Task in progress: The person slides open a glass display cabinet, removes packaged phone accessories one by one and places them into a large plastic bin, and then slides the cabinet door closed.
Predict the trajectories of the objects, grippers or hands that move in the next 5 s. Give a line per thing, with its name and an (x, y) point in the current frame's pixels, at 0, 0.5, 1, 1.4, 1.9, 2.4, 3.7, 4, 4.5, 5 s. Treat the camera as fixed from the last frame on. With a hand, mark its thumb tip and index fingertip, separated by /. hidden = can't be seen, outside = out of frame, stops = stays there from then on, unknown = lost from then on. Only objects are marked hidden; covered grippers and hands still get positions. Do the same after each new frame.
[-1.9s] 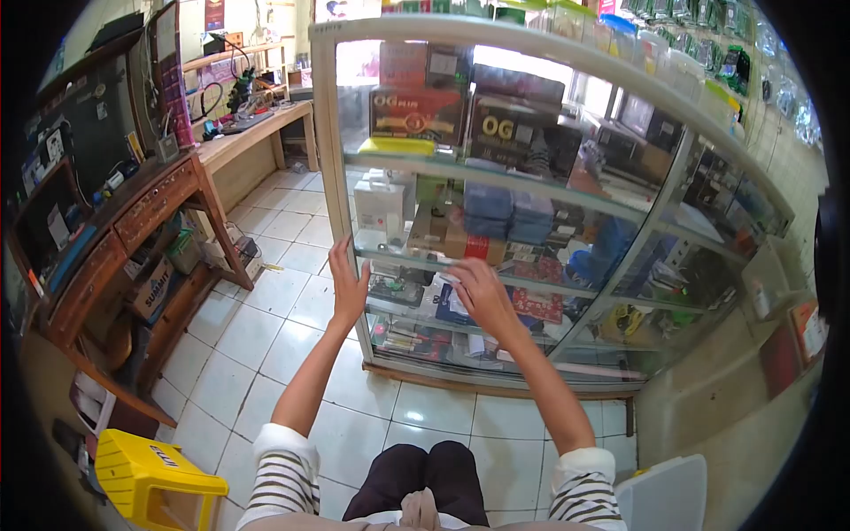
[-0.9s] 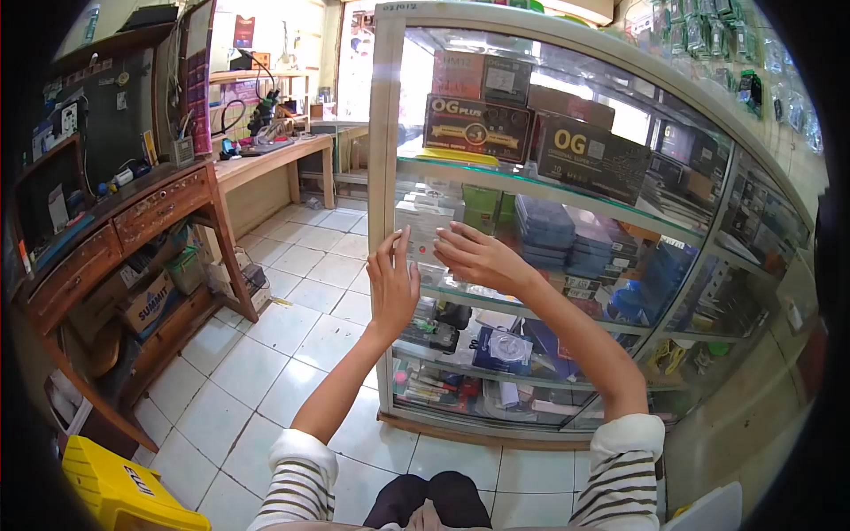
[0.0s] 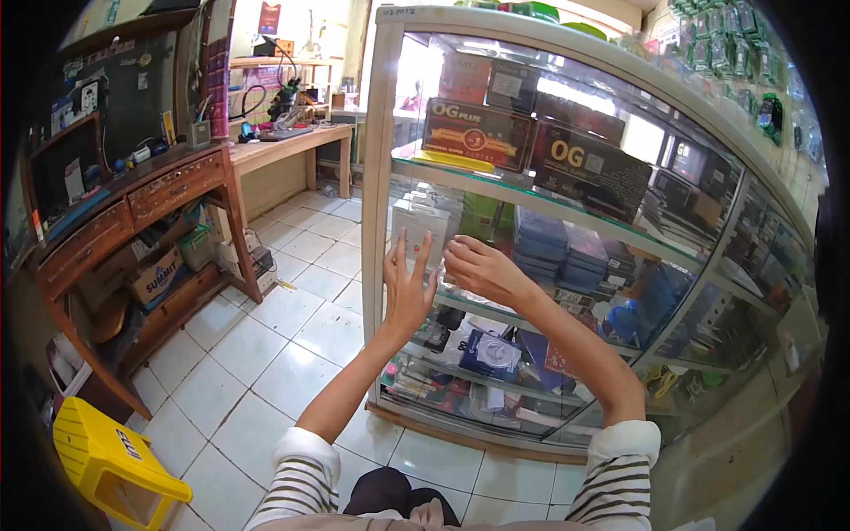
sliding glass cabinet door: (538, 255) (576, 268) (610, 276) (642, 299) (677, 324) (696, 332) (588, 327) stops
black OG box with Oppo label: (590, 170) (590, 170) (590, 170) (590, 170) (590, 170) (590, 170) (602, 169) (608, 166) (700, 287) (751, 481)
left hand: (429, 273)/(426, 235) (460, 273)/(457, 243) (512, 290)/(516, 258) (565, 308)/(574, 277) (608, 321)/(619, 287) (623, 329)/(638, 293) (581, 165)/(552, 121) (591, 193)/(547, 139) (669, 335)/(652, 264) (713, 505)/(745, 422)
right hand: (461, 274)/(454, 262) (513, 286)/(507, 278) (564, 303)/(559, 291) (615, 315)/(611, 318) (649, 328)/(647, 328) (662, 331)/(662, 330) (644, 170)/(653, 163) (652, 189)/(662, 174) (760, 317)/(759, 288) unknown

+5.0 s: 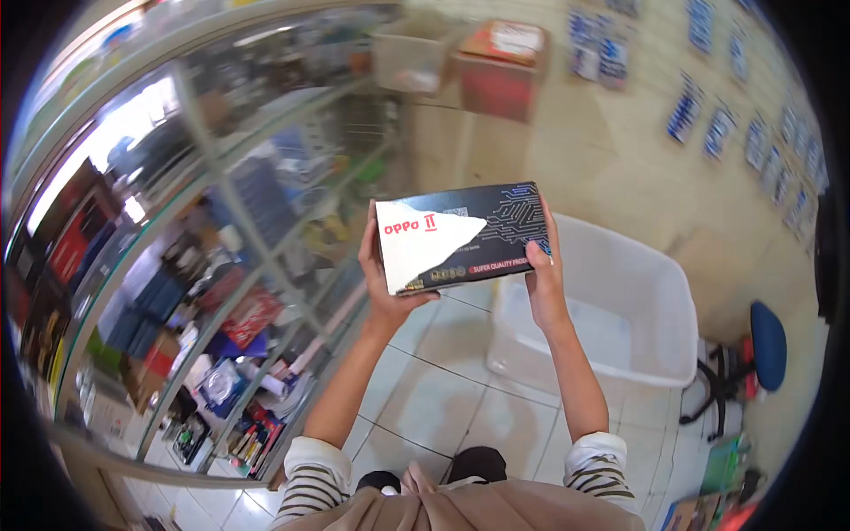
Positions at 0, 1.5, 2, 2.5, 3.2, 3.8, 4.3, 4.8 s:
black OG box with Oppo label: (462, 238) (547, 290) (535, 300) (534, 293) (538, 285) stops
left hand: (444, 300)/(370, 221) (531, 293)/(533, 273) (525, 309)/(527, 292) (522, 302)/(527, 285) (545, 293)/(531, 277) (399, 389)/(388, 375) (80, 376)/(64, 357) (87, 241)/(45, 257)
right hand: (532, 242)/(538, 197) (565, 292)/(575, 281) (550, 308)/(559, 292) (546, 303)/(550, 287) (547, 296)/(551, 285) (501, 318)/(492, 311) (110, 310)/(99, 289) (82, 219)/(93, 181)

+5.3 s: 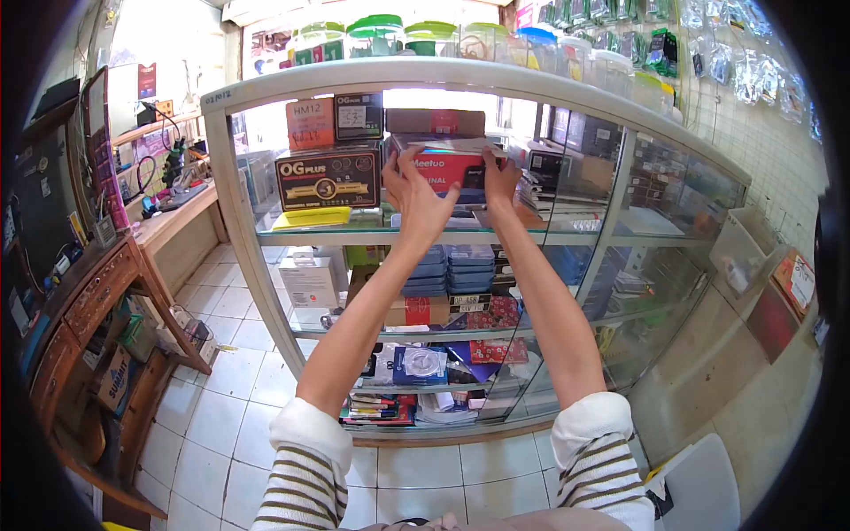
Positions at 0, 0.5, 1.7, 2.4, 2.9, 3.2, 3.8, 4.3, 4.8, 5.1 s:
red and blue Meetoo box with Redmi label: (445, 173) (439, 189) (697, 495) (641, 509) (638, 504) (637, 503) (639, 506) stops
left hand: (455, 185)/(411, 149) (418, 221)/(361, 217) (687, 485)/(694, 471) (639, 512)/(639, 502) (621, 520)/(632, 504) (627, 509)/(637, 497) (637, 501)/(642, 491) (649, 489)/(658, 480) (427, 417)/(426, 399) (306, 212)/(277, 183)
right hand: (482, 148)/(508, 152) (495, 199)/(526, 171) (709, 506)/(711, 508) (636, 526)/(652, 520) (629, 522)/(647, 511) (636, 520)/(654, 517) (645, 512)/(660, 505) (659, 495)/(666, 481) (557, 408)/(551, 386) (389, 214)/(399, 178)

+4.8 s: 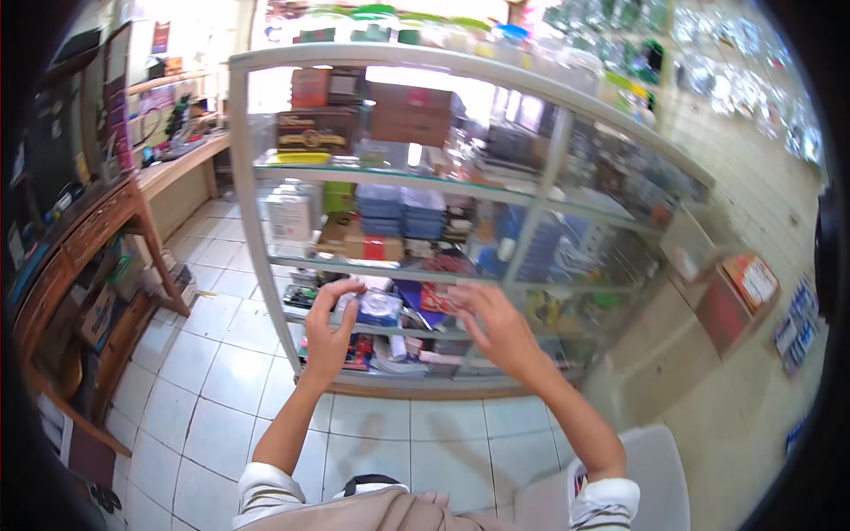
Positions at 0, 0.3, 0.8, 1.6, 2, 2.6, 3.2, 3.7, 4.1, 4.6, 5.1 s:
black and gold OG Plus box: (316, 131) (316, 131) (317, 132) (447, 238) (638, 407) (677, 478) (622, 480) (622, 477) (624, 476) (642, 475) (642, 475)
large white plastic bin: (637, 485) (637, 485) (637, 485) (637, 485) (637, 485) (637, 485) (637, 485) (637, 485) (637, 485) (637, 485) (687, 502)
left hand: (356, 303)/(357, 288) (293, 147)/(276, 125) (298, 136)/(276, 115) (403, 277)/(360, 242) (596, 428)/(589, 390) (654, 477)/(664, 451) (613, 474)/(613, 461) (608, 472)/(608, 457) (620, 476)/(622, 462) (580, 512)/(579, 505) (544, 525)/(548, 513)
right hand: (465, 315)/(459, 293) (355, 156)/(367, 131) (341, 134)/(364, 106) (493, 282)/(529, 249) (653, 440)/(670, 438) (679, 498)/(684, 503) (623, 495)/(627, 499) (622, 490)/(630, 492) (609, 495)/(624, 494) outside outside

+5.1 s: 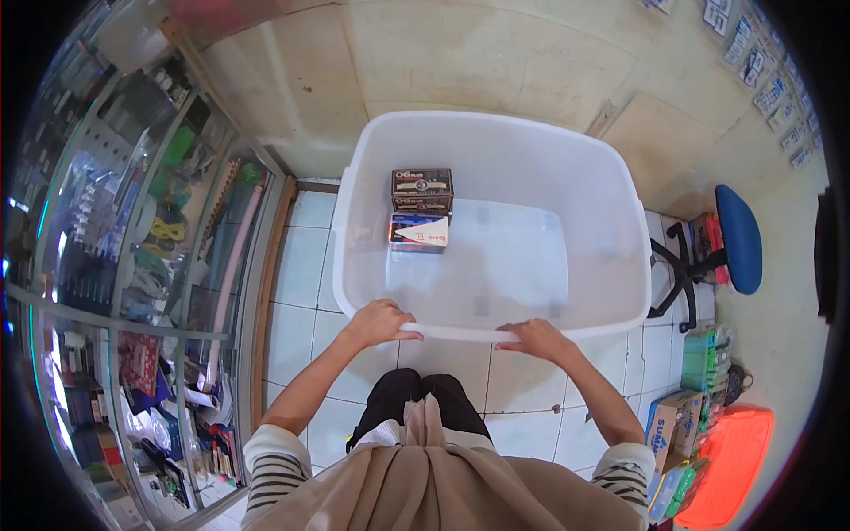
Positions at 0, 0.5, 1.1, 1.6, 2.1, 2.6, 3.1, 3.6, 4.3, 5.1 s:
large white plastic bin: (491, 228) (477, 246) (467, 242) stops
left hand: (418, 341)/(407, 322) (419, 361)/(407, 350) (124, 475)/(118, 467) unknown
right hand: (497, 349)/(503, 331) (497, 372)/(503, 355) (156, 472)/(145, 463) unknown

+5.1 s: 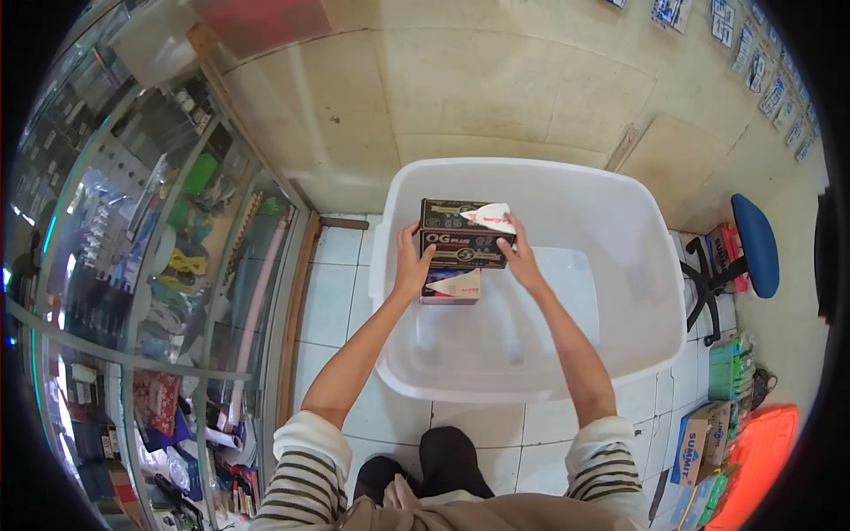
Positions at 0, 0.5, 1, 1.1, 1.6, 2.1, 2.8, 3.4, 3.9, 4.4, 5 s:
black OG Plus box with Realme label: (467, 232) (446, 225) (445, 221) (448, 215) (445, 227) stops
left hand: (435, 246)/(416, 221) (437, 247)/(410, 226) (416, 225)/(431, 231) (423, 227)/(432, 228) (410, 238)/(414, 233) outside/(137, 526) unknown
right hand: (499, 240)/(508, 213) (476, 235)/(476, 216) (476, 221)/(475, 227) (476, 221)/(478, 223) (437, 237)/(448, 222) (190, 521)/(176, 516) unknown

